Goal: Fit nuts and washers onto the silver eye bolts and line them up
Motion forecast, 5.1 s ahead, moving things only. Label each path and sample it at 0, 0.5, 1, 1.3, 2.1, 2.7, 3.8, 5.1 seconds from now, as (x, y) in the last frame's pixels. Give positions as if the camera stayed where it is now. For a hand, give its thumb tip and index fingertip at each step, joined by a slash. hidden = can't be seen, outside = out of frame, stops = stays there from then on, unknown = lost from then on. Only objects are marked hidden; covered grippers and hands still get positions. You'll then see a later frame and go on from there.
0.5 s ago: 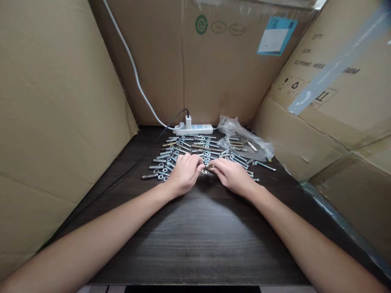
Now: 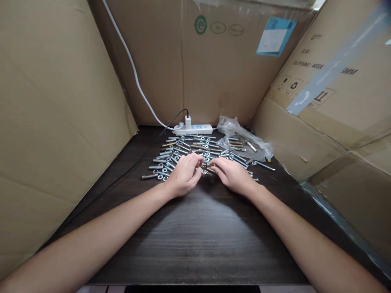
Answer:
silver eye bolt with nut: (207, 165) (207, 165) (208, 166) (208, 165) (208, 165) (208, 165) (206, 165) (217, 157)
right hand: (213, 168)/(210, 168) (214, 168)/(210, 167) (213, 168)/(209, 168) (213, 168)/(210, 167) (214, 167)/(210, 166) (213, 168)/(209, 167) (213, 168)/(209, 166) (223, 161)/(218, 158)

